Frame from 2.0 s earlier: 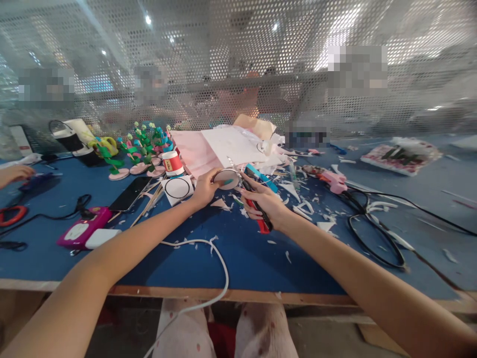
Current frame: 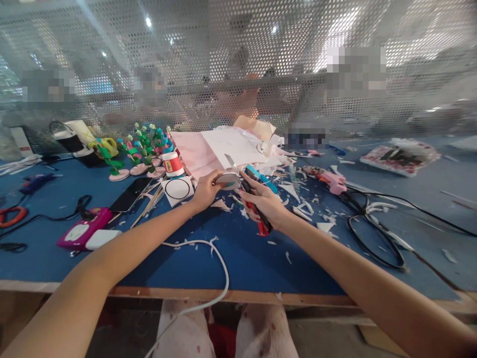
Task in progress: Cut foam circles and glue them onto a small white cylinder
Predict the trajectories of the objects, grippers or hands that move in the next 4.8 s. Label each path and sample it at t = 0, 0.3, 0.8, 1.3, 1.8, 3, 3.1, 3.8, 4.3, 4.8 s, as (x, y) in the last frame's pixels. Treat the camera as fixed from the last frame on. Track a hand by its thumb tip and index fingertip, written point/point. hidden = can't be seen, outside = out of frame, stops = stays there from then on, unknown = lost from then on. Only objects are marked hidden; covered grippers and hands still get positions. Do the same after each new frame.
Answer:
red and black scissors: (249, 192) (248, 192) (246, 192) (254, 187) (259, 188) (263, 186) (261, 186) (248, 190) stops
white foam circle with black outline: (227, 181) (227, 180) (227, 180) (229, 178) (231, 176) (235, 174) (233, 178) (222, 172) stops
left hand: (225, 184)/(228, 178) (224, 183)/(227, 178) (225, 184)/(227, 178) (231, 181)/(224, 166) (233, 184)/(226, 166) (238, 195)/(226, 158) (237, 192)/(231, 163) (226, 177)/(224, 171) (228, 180)/(228, 174) (227, 180)/(227, 173)
right hand: (235, 192)/(239, 170) (234, 192)/(239, 171) (235, 192)/(237, 172) (240, 187)/(249, 188) (244, 180)/(254, 185) (244, 178)/(255, 184) (243, 179)/(252, 184) (235, 186)/(243, 189) stops

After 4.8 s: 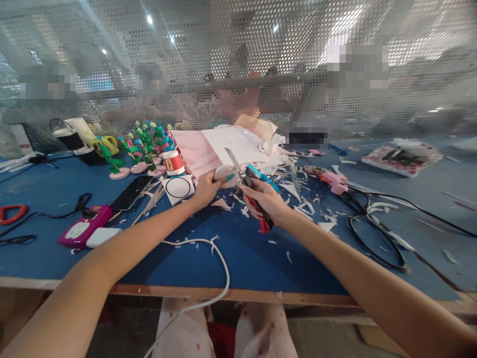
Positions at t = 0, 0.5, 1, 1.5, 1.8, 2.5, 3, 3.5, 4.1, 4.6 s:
red and black scissors: (250, 189) (249, 189) (246, 190) (249, 191) (249, 191) (251, 187) (248, 190) (247, 189) (259, 190) (261, 187)
white foam circle with black outline: (225, 173) (229, 178) (229, 182) (225, 174) (227, 175) (230, 178) (226, 176) (228, 179) (236, 183) (238, 178)
left hand: (228, 179)/(228, 172) (230, 182)/(229, 182) (229, 188)/(230, 189) (231, 179)/(228, 177) (229, 181)/(227, 180) (229, 181)/(226, 178) (227, 180)/(225, 178) (229, 183)/(227, 182) (230, 185)/(235, 172) (236, 179)/(233, 168)
right hand: (236, 186)/(244, 188) (236, 188)/(243, 189) (232, 190)/(239, 189) (233, 188)/(244, 191) (234, 190)/(244, 191) (236, 186)/(245, 188) (233, 190)/(243, 192) (232, 190)/(240, 190) (241, 183)/(251, 186) (243, 181)/(256, 187)

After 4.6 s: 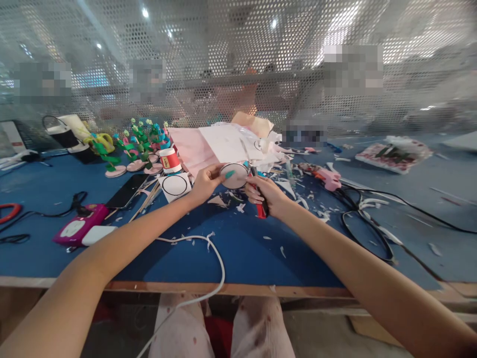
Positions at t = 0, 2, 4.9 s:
red and black scissors: (256, 184) (263, 170) (258, 175)
white foam circle with black outline: (234, 176) (222, 198) (222, 198)
large white sheet: (230, 141) (230, 141) (220, 137)
left hand: (231, 177)/(229, 166) (206, 170)/(195, 159) (207, 155)/(197, 155)
right hand: (239, 178)/(252, 184) (258, 179)/(264, 167) (252, 179)/(257, 168)

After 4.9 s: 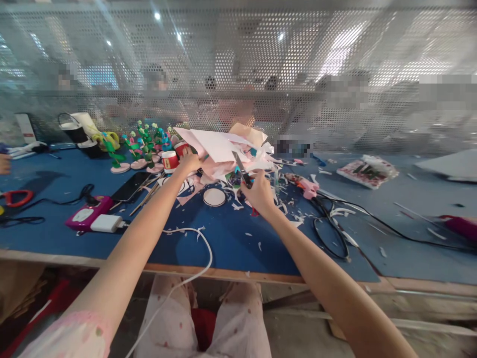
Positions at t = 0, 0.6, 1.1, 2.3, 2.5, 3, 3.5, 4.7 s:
red and black scissors: (247, 180) (245, 187) (247, 187) (252, 204) stops
long pink sheet: (201, 154) (199, 155) (199, 154) (222, 96) (243, 137) (224, 184) (231, 187) (233, 187)
left hand: (205, 159)/(196, 158) (211, 172)/(200, 163) (208, 169)/(192, 150) (213, 104)/(210, 77) (235, 162)/(230, 145) (191, 181)/(191, 171) (194, 179)/(193, 174) (210, 183)/(205, 175)
right hand: (242, 183)/(248, 174) (242, 180)/(249, 175) (242, 183)/(248, 177) (222, 187)/(224, 183) (251, 167)/(232, 172) (224, 187)/(231, 181) (246, 175)/(240, 166) (232, 186)/(232, 177)

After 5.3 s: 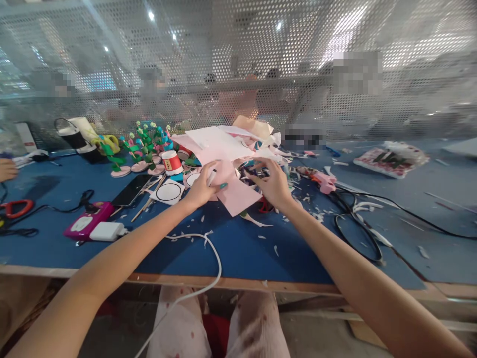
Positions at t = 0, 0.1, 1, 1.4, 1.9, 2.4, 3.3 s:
long pink sheet: (227, 183) (226, 182) (229, 182) (230, 181) (218, 167) (226, 192) (229, 198)
white marker pen: (212, 178) (211, 178) (205, 175) (202, 173) (192, 173) (206, 173) (233, 172)

